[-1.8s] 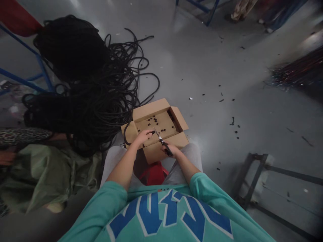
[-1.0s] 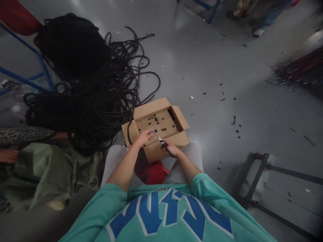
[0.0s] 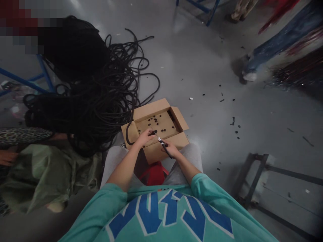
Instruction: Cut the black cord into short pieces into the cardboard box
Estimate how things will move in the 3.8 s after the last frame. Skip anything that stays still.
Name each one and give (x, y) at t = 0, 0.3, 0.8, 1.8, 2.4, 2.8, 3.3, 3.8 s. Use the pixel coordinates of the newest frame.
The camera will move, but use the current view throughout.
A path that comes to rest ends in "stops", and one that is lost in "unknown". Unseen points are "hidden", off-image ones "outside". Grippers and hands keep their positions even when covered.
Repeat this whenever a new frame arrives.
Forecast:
long black cord: (127, 132) (124, 132) (125, 132) (124, 133) (124, 132) (129, 129) (138, 125) (138, 126)

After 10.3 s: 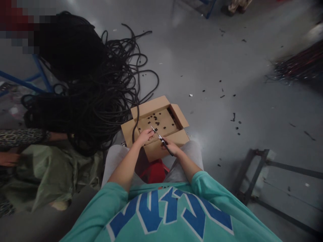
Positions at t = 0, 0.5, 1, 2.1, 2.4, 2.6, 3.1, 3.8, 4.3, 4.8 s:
long black cord: (135, 126) (136, 125) (134, 126) (128, 129) (127, 129) (126, 129) (126, 130) (128, 130) (126, 130) (134, 127)

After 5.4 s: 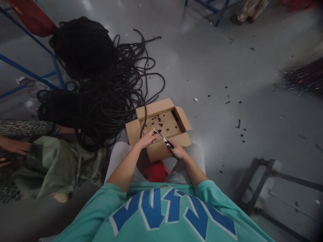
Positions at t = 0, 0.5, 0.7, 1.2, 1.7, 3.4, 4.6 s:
long black cord: (143, 126) (143, 129) (141, 129) (139, 131) (138, 127) (144, 126) (137, 127)

